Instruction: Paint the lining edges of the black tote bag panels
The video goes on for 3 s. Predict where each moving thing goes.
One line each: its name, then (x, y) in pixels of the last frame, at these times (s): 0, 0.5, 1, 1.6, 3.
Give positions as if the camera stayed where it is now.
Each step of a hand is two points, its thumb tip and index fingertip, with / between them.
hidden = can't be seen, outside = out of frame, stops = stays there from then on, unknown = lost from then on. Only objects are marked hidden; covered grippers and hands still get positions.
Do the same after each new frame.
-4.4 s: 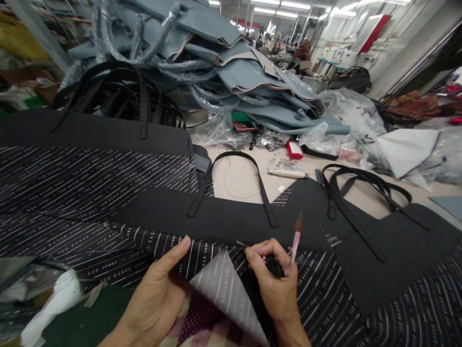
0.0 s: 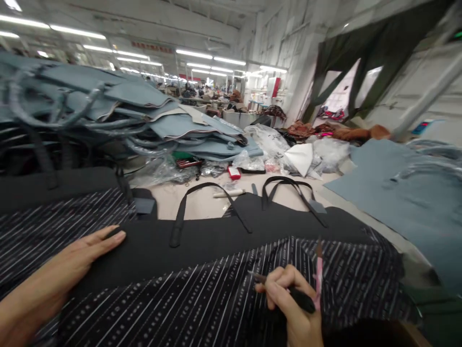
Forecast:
pink-handled paintbrush: (319, 274) (230, 256) (222, 264) (218, 263) (218, 264)
black thread snips: (287, 291) (208, 284) (201, 296) (197, 295) (195, 294)
right hand: (274, 280)/(279, 302) (193, 281)/(200, 293) (185, 294)/(191, 305) (181, 292)/(187, 304) (181, 290)/(184, 306)

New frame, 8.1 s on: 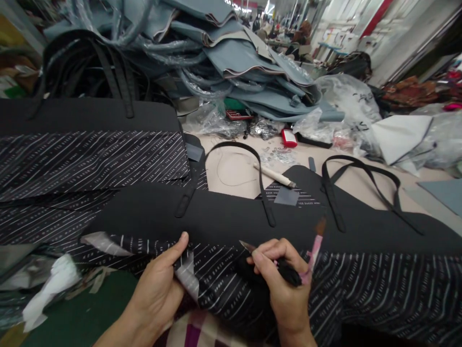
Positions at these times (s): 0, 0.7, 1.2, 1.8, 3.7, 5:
pink-handled paintbrush: (315, 250) (278, 229) (278, 230) (287, 230) (426, 282) (321, 246)
black thread snips: (276, 265) (251, 250) (253, 250) (260, 251) (363, 276) (285, 261)
black tote panel with striped lining: (224, 255) (222, 244) (223, 246) (223, 250) (78, 138) (78, 138)
left hand: (193, 237)/(196, 233) (202, 239)/(205, 238) (202, 242)/(206, 240) (200, 242)/(204, 241) unknown
right hand: (258, 252)/(264, 270) (236, 239)/(241, 257) (237, 241)/(242, 258) (244, 242)/(250, 259) (349, 263)/(351, 281) (267, 249)/(272, 269)

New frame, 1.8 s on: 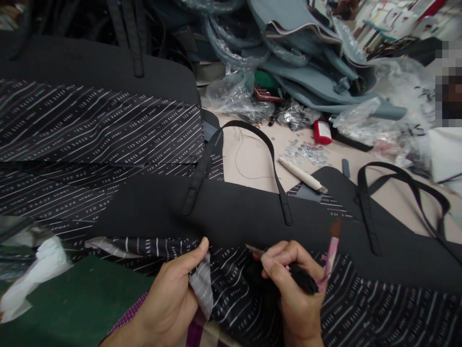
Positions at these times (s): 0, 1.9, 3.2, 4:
pink-handled paintbrush: (331, 254) outside (383, 288) (300, 243)
black thread snips: (289, 271) (425, 329) (325, 294) (264, 262)
black tote panel with striped lining: (235, 253) (66, 90) stops
black tote panel with striped lining: (411, 255) (411, 255) hidden (229, 236)
right hand: (267, 255)/(274, 278) (406, 308)/(402, 330) (302, 275)/(306, 299) (246, 246)/(248, 264)

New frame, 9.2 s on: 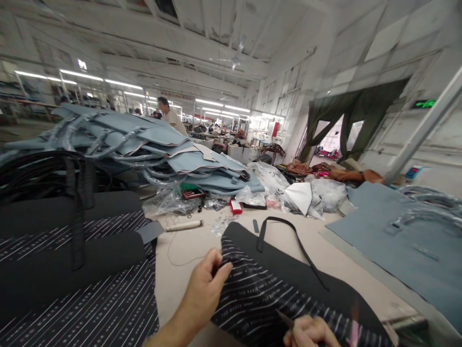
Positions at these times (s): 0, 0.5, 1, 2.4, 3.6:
pink-handled paintbrush: hidden hidden (250, 307) (239, 311) (245, 319)
black thread snips: hidden hidden (224, 342) outside outside
black tote panel with striped lining: (289, 289) (240, 323) outside outside outside

